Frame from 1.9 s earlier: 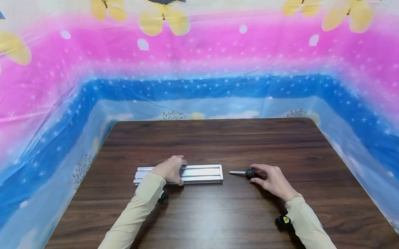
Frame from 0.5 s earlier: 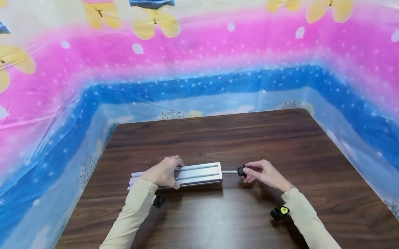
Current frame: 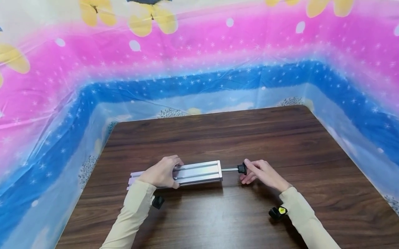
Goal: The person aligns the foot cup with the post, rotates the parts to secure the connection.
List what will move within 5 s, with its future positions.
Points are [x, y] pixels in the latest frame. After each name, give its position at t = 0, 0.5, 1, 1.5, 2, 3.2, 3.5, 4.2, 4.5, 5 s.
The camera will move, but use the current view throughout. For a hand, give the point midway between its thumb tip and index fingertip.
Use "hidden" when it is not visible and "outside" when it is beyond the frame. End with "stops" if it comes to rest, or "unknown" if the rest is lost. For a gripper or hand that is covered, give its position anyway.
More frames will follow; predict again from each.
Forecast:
silver aluminum extrusion post: [177, 176] [178, 176] [178, 175] [177, 178] [176, 177] [169, 176] stops
black foot cup with threaded metal stem: [239, 169] [241, 169] [242, 171] [242, 174] [239, 172] [232, 172] [232, 170] stops
right hand: [237, 165] [237, 166] [238, 168] [239, 168] [237, 171] [229, 166] [228, 168] [229, 166] stops

